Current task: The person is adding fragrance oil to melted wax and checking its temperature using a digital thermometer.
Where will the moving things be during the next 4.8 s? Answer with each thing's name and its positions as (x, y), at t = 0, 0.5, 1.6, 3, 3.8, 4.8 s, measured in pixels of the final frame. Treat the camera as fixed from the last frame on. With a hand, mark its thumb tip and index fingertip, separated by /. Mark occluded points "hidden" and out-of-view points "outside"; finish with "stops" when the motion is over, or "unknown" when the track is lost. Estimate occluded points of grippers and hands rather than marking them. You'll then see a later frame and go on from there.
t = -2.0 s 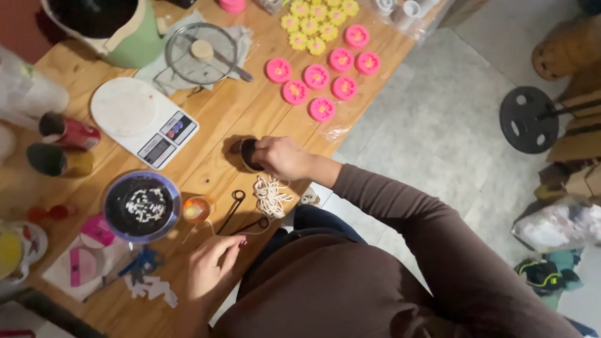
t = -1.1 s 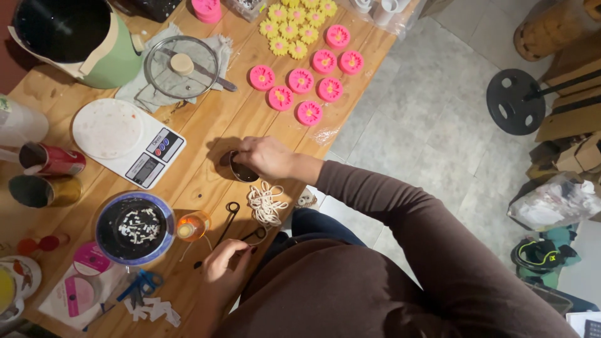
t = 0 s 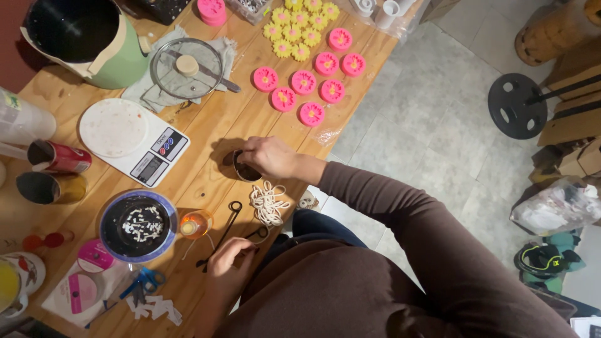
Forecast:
left hand: (252, 251)/(250, 245) (253, 251)/(250, 245) (251, 250)/(249, 242) (254, 247)/(254, 241) (259, 252)/(255, 249) (216, 230)/(168, 220)
right hand: (250, 165)/(241, 160) (257, 172)/(250, 169) (255, 176)/(259, 175) (254, 157)/(247, 154) (253, 170)/(246, 165) (267, 163)/(256, 160)

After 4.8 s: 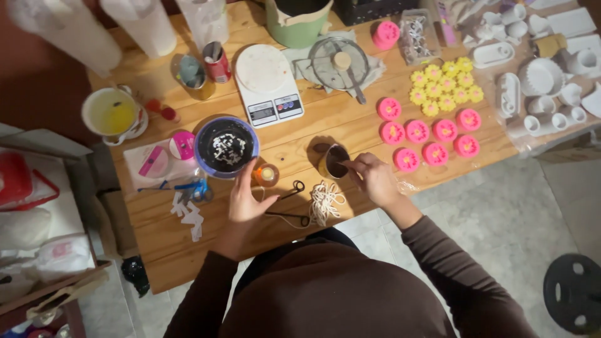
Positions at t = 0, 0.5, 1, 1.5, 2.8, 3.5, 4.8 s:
cut metal can of wax: (334, 161) (334, 161) (334, 161) (370, 166) (333, 166) stops
wooden stirring stick: (342, 163) (339, 172) (339, 172) (367, 173) (336, 174) stops
amber fragrance oil bottle: (267, 175) (268, 175) (286, 142) (280, 144) (284, 154) stops
left hand: (276, 194)/(252, 160) (278, 183)/(264, 160) (297, 154)/(284, 127) (290, 156)/(278, 130) (294, 164)/(285, 139) (277, 172)/(264, 135) (318, 85)/(312, 81)
right hand: (352, 171)/(346, 163) (357, 178)/(354, 170) (337, 193)/(357, 148) (359, 180)/(377, 149) (338, 191)/(363, 151) (381, 199)/(401, 169) (356, 89)/(358, 88)

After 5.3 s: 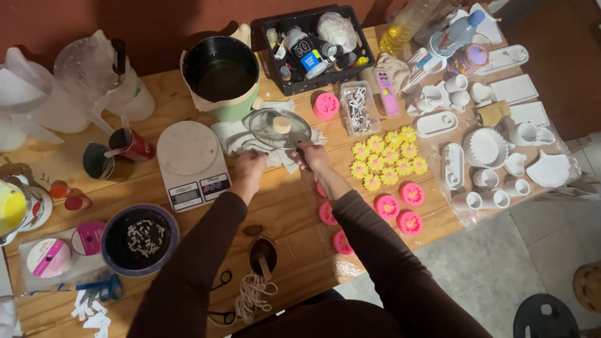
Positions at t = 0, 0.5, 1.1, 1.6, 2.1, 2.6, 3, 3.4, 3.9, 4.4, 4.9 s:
glass pot lid: (279, 129) (279, 128) (272, 129) (242, 65) (222, 56) (222, 62) (222, 62) (222, 62) (222, 62) (222, 62) hidden
light grey fringed cloth: (258, 143) (254, 153) (249, 156) (247, 142) (241, 137) (243, 142) (243, 133) (247, 142) (247, 176) (226, 182) (214, 215)
metal table knife: (286, 145) (286, 145) (286, 145) (286, 145) (286, 145) (286, 145) (290, 135) (303, 122) (304, 116) (293, 164) (293, 164)
left hand: (266, 152)/(266, 160) (234, 156)/(238, 162) (229, 161)/(231, 168) (230, 163)/(230, 168) (229, 161)/(228, 166) (236, 167)/(232, 166) (236, 168)/(227, 171) (229, 176)/(226, 182) (238, 184)/(244, 178) (241, 169)/(228, 170) (215, 168)/(212, 149)
right hand: (301, 141)/(295, 152) (296, 145)/(291, 156) (266, 134)/(283, 115) (242, 79)/(255, 53) (212, 63)/(220, 32) (273, 148)/(287, 146) (285, 150)/(298, 149) (294, 135)/(299, 144) (290, 145)/(296, 143) (293, 231)/(291, 229) (283, 284)/(306, 254)

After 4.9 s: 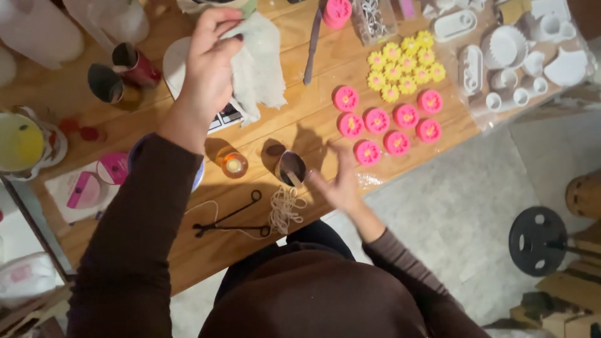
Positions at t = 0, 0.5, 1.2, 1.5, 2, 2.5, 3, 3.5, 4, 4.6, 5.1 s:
cut metal can of wax: (291, 168) (291, 168) (291, 168) (289, 170) (347, 178) (322, 170) (289, 164) (286, 177) stops
wooden stirring stick: (294, 178) (294, 178) (294, 178) (294, 178) (352, 185) (328, 171) (299, 159) (305, 150) (305, 151) (301, 147) (298, 148)
light grey fringed cloth: (255, 66) (275, 107) (239, 86) (245, 88) (305, 113) (279, 157) (291, 188) stops
left hand: (239, 43)/(236, 16) (261, 98)/(254, 71) (240, 50)/(244, 48) (246, 58)/(248, 49) (298, 125)/(302, 117) (310, 217)/(301, 191) (257, 248)/(251, 239) (234, 244)/(231, 236) (230, 248)/(227, 240) (234, 252)/(232, 246) (234, 253)/(231, 248)
right hand: (311, 172)/(331, 143) (288, 81)/(280, 75) (269, 198)/(301, 168) (276, 187)/(300, 169) (336, 194)/(360, 178) (315, 189)/(333, 162) (283, 179)/(299, 149) (307, 166)/(312, 164) (305, 165)/(302, 163) (305, 155)/(304, 154) (303, 162)/(297, 158)

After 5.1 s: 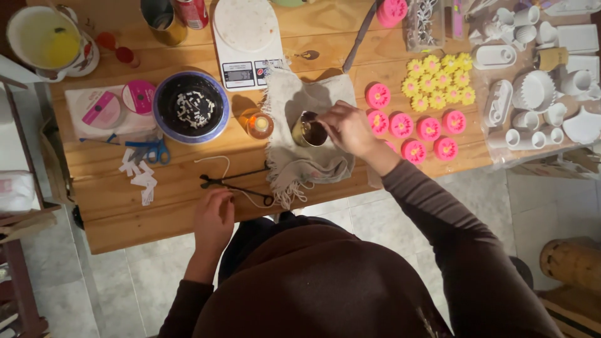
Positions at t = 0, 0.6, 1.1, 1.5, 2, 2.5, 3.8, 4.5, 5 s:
wooden stirring stick: (312, 122) (308, 130) (316, 134) (312, 127) (309, 130) (308, 130) (301, 108) stops
light grey fringed cloth: (305, 148) (305, 148) (305, 148) (305, 148) (305, 148) (305, 148) (305, 148) (295, 128) (289, 133)
black wick trimmer scissors: (238, 183) (238, 183) (238, 183) (238, 183) (238, 183) (238, 183) (238, 183) (219, 182) (194, 174)
left hand: (230, 202)/(229, 195) (229, 201)/(229, 194) (229, 202)/(228, 194) (218, 202)/(216, 195) (251, 193)/(243, 179) (325, 147)/(287, 113) (221, 236)/(223, 233) (215, 192)/(226, 182) (194, 183)/(201, 177)
right hand: (323, 125)/(319, 119) (315, 132)/(311, 129) (322, 138)/(320, 135) (322, 132)/(317, 128) (320, 134)/(317, 130) (317, 134)/(315, 129) (329, 117)/(329, 100) (295, 172)/(288, 166) (336, 167)/(348, 161)

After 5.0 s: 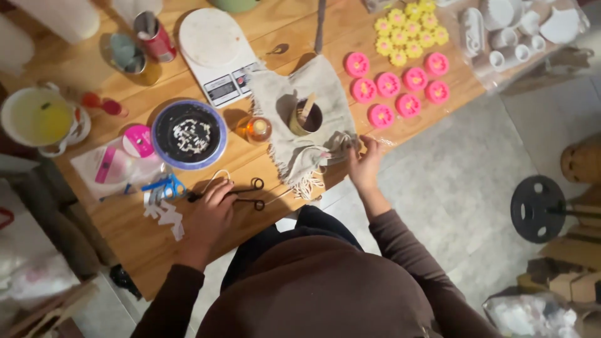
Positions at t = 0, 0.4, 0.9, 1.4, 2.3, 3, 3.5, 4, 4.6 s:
wooden stirring stick: (307, 107) (307, 107) (307, 107) (307, 107) (307, 107) (307, 107) (307, 107) (296, 106) (297, 117)
black wick trimmer scissors: (235, 194) (231, 175) stops
black digital thermometer: hidden hidden hidden outside outside (310, 63) (287, 73) (285, 75) (277, 85)
left hand: (231, 203)/(235, 195) (293, 192)/(298, 184) (277, 143)/(280, 139) outside unknown
right hand: (353, 147)/(362, 137) (340, 140)/(343, 137) (343, 157)/(346, 147) (367, 195)/(365, 188) (370, 187)/(366, 181) (314, 87)/(311, 67) (314, 93)/(308, 79) (304, 110)/(300, 97) (303, 111)/(300, 107)

